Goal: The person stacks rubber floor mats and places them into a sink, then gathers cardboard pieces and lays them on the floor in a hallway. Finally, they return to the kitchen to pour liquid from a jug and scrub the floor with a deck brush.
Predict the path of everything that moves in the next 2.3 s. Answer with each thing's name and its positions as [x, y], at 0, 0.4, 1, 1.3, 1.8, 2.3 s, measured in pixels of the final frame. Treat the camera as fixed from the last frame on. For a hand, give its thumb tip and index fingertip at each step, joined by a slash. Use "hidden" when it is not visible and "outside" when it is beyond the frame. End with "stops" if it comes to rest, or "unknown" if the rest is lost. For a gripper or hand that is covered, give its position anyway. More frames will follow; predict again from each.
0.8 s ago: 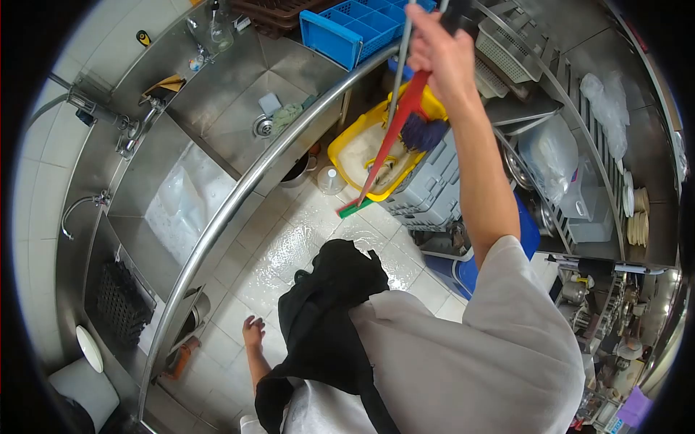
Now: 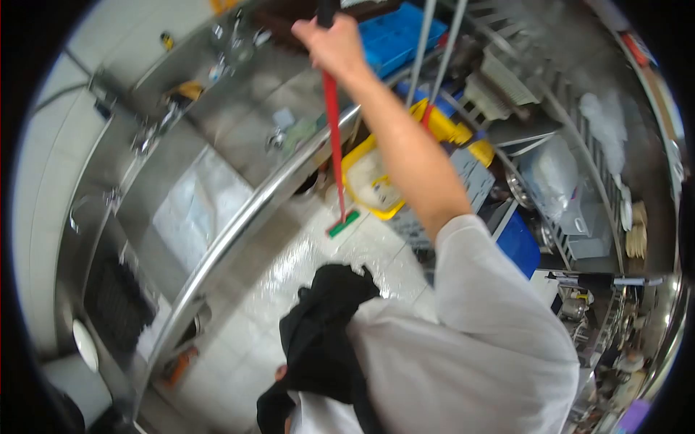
red-handled deck brush with green head: [335, 136] [341, 114] [348, 119] [346, 123] [353, 114] [357, 126]
left hand: [292, 356]/[285, 348] [280, 333]/[276, 330] [278, 325]/[274, 322] [277, 326]/[274, 323] [272, 323]/[269, 319] [269, 327]/[267, 321]
right hand: [300, 20]/[310, 33] [312, 9]/[322, 15] outside [329, 4]/[354, 0] [351, 48]/[390, 35] [406, 304]/[413, 299]

